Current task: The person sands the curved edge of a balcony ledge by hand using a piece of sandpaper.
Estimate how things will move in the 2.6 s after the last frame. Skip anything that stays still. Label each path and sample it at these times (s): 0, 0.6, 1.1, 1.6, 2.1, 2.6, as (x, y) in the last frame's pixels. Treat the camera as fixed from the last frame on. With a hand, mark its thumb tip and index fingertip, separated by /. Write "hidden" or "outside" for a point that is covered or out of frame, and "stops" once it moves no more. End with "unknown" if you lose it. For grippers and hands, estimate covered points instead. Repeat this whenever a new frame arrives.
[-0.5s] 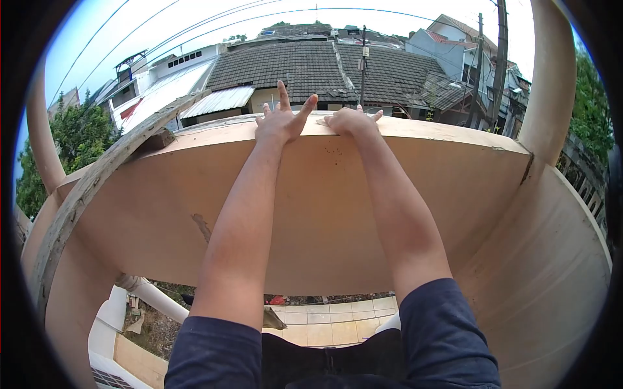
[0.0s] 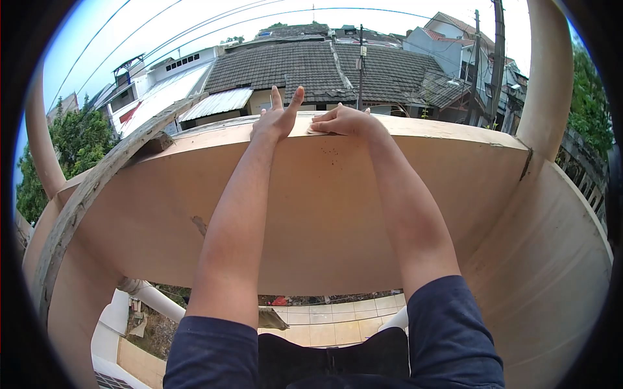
small piece of sandpaper: (317, 130) (321, 125) (324, 122) stops
left hand: (303, 90)/(270, 90) (288, 82)/(274, 87) (303, 128)/(307, 126) (308, 125)/(308, 122) stops
right hand: (308, 128)/(315, 124) (320, 111)/(326, 119) (331, 110)/(328, 101) (287, 209)/(283, 179) (283, 233)/(274, 216) (288, 193)/(287, 189)

